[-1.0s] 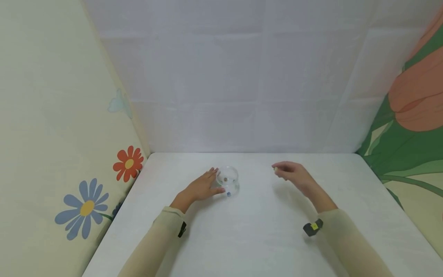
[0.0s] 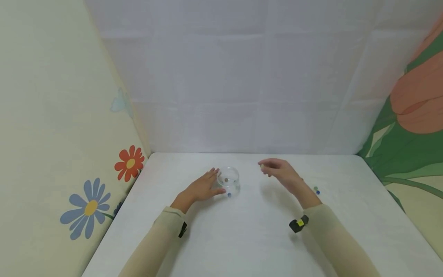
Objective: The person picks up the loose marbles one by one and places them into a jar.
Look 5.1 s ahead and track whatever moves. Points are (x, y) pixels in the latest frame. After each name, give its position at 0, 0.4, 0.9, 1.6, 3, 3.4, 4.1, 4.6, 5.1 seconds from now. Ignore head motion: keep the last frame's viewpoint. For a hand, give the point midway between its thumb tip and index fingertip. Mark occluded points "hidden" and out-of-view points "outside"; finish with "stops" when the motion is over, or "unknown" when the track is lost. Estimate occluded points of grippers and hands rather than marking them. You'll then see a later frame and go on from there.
pale whitish marble: (262, 166) (259, 165) (252, 164) (240, 166) hidden hidden hidden hidden hidden
right hand: (252, 166) (250, 165) (243, 165) (231, 167) (229, 168) (242, 171) (263, 171) (279, 171) (293, 175)

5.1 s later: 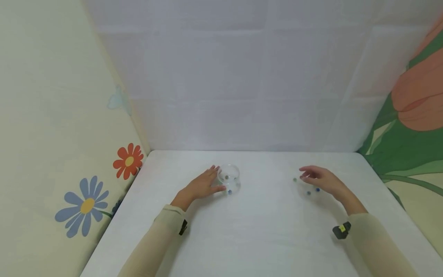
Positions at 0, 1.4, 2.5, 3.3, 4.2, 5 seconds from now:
dark blue marble: (318, 190) (318, 190) (317, 189) (318, 189) (310, 177) (295, 167)
right hand: (293, 173) (314, 192) (312, 191) (313, 190) (302, 177) (287, 168)

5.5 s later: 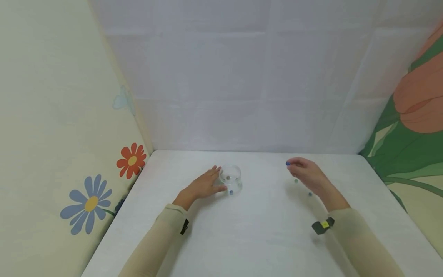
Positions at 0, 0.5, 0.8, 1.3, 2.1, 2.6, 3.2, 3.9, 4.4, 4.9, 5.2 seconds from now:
dark blue marble: (288, 163) (280, 161) (276, 161) (269, 162) (254, 164) (244, 166) (238, 167) (234, 177) stops
right hand: (280, 165) (272, 163) (269, 163) (261, 164) (246, 166) (236, 168) (230, 169) (234, 169) (251, 170) (276, 172) (292, 174)

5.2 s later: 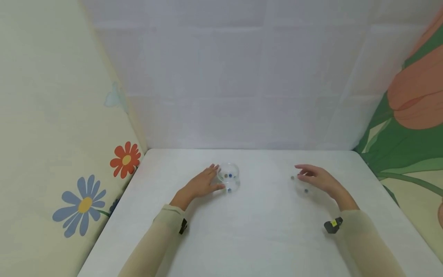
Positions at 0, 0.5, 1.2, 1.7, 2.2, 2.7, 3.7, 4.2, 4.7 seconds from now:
green marble: (312, 183) (312, 183) (312, 183) (312, 183) (313, 182) (313, 182) (302, 173) (298, 171) (295, 170)
right hand: (288, 171) (301, 177) (304, 183) (304, 183) (305, 183) (306, 183) (294, 174) (289, 172) (286, 170)

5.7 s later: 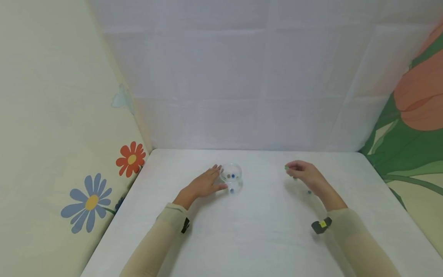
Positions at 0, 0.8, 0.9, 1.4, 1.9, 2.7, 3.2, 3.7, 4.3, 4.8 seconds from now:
green marble: (287, 168) (278, 167) (276, 167) (268, 166) (260, 166) (245, 167) (239, 168) (240, 185) stops
right hand: (279, 169) (270, 168) (268, 168) (261, 167) (252, 167) (237, 168) (230, 169) (229, 168) (236, 167) (251, 167)

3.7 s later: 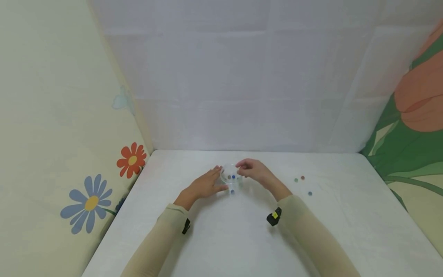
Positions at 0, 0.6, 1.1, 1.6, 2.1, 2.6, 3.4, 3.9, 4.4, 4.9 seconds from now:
right hand: (230, 169) (236, 168) (251, 168) (273, 169) (285, 170) (292, 173) (297, 177) stops

